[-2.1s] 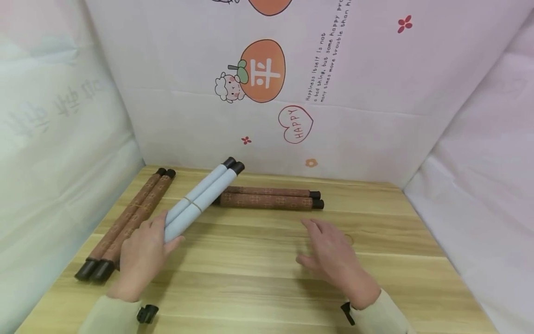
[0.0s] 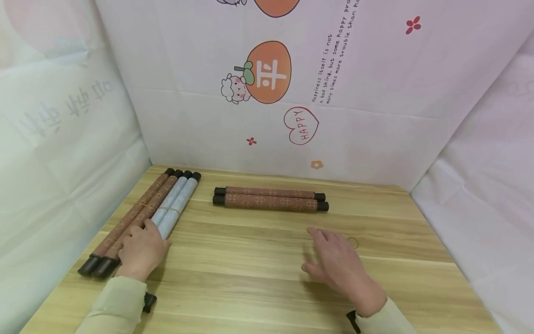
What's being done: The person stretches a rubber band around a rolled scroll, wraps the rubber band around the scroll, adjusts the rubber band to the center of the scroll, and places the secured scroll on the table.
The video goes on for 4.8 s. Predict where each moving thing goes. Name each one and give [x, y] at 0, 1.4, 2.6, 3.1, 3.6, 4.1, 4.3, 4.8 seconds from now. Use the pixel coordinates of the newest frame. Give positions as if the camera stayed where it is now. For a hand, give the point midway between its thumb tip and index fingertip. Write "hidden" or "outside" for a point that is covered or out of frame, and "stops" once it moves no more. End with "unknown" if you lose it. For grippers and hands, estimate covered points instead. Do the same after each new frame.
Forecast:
thin yellow rubber band: [352, 243] [352, 243] hidden hidden hidden [290, 261] [284, 260] [281, 256]
left hand: [161, 230] [160, 240] [248, 244] [263, 250] [281, 249] [290, 243] stops
right hand: [311, 247] [317, 253] [350, 247] [351, 248] [327, 244] [295, 252] [290, 251] [290, 248]

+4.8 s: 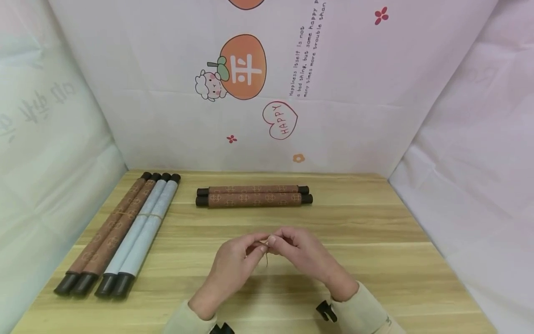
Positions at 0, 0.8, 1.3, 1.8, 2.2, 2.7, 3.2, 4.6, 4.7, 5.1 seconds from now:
thin yellow rubber band: [264, 252] [264, 248] [263, 248] [271, 249] [279, 251] [284, 248] [285, 251] [284, 254] stops
left hand: [273, 242] [261, 237] [258, 238] [273, 248] [282, 247] [265, 225] [256, 206] [249, 196] stops
right hand: [274, 244] [283, 234] [284, 242] [280, 242] [285, 237] [288, 237] [288, 239] [287, 242] stops

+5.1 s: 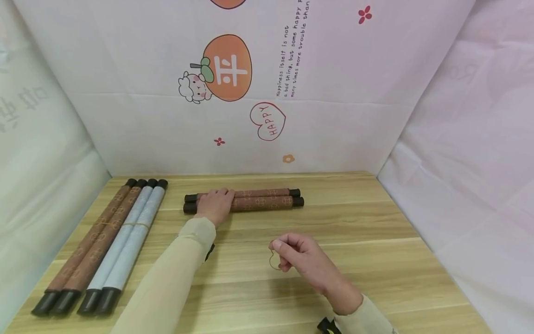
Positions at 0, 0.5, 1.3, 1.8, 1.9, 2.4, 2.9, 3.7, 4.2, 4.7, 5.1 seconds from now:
brown patterned rolled scroll: [243, 200] [242, 205] [242, 208] [242, 208] [241, 208] [242, 208] [241, 211] [241, 215] [240, 215] [238, 217] [235, 222]
left hand: [236, 198] [235, 200] [235, 206] [246, 207] [249, 207] [253, 208] [254, 213] [254, 217] [255, 212] [253, 216] [254, 222]

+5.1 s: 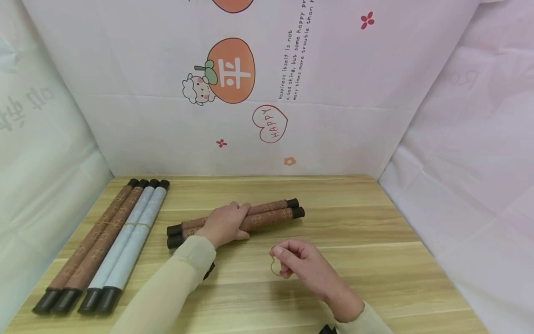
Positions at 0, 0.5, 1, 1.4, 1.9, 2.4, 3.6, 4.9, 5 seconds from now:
brown patterned rolled scroll: [237, 223] [233, 227] [223, 232] [216, 235] [216, 236] [223, 239] [230, 244] [230, 249] [230, 250]
thin yellow rubber band: [275, 265] [280, 263] [291, 243] [296, 241] [305, 232] [301, 232] [294, 242] [292, 247] [292, 247]
left hand: [255, 224] [253, 227] [244, 231] [238, 233] [237, 236] [243, 240] [251, 244] [268, 246] [271, 248]
right hand: [278, 253] [283, 249] [293, 234] [300, 228] [309, 222] [302, 228] [295, 241] stops

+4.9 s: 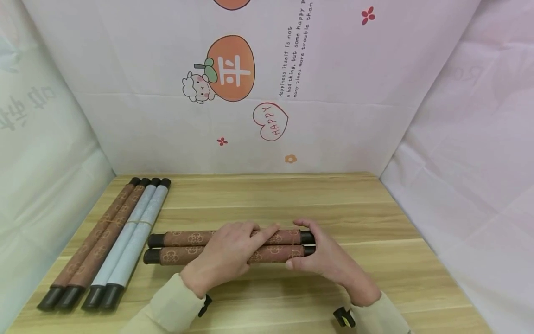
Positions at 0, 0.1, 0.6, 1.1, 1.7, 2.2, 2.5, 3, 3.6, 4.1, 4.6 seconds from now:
brown patterned rolled scroll: [231, 247] [231, 248] [231, 251] [231, 253] [230, 248] [223, 245] [220, 244] [219, 244] [217, 240] [211, 235] [208, 230]
thin yellow rubber band: [293, 245] [292, 245] [292, 250] [291, 251] [288, 245] [285, 240] [282, 240] [274, 238] [277, 239] [274, 238] [271, 235]
left hand: [269, 244] [271, 246] [280, 249] [279, 252] [273, 244] [267, 234] [264, 231] [262, 230] [259, 226] [252, 217] [247, 210]
right hand: [296, 240] [296, 239] [300, 234] [300, 235] [298, 238] [293, 248] [288, 263] [281, 279] [300, 292] [306, 306] [310, 298]

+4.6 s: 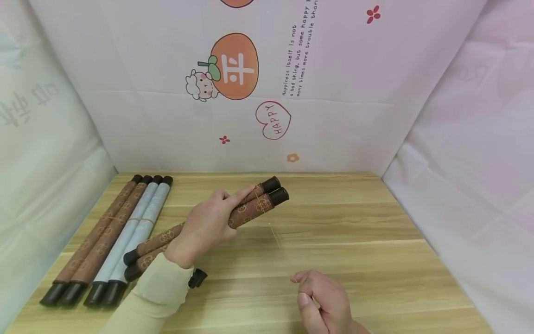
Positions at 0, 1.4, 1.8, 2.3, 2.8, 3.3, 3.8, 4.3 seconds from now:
brown patterned rolled scroll: [210, 228] [231, 236] [229, 236] [226, 239] [225, 241] [221, 244] stops
thin yellow rubber band: [274, 234] [285, 228] [287, 232] [289, 235] [289, 239] [286, 242] [293, 240] [292, 242]
left hand: [249, 209] [269, 228] [265, 231] [263, 235] [262, 237] [265, 243] [270, 238] [272, 237]
right hand: [312, 298] [315, 228] [313, 223] [311, 220] [313, 219] [303, 226] [294, 232] [292, 234]

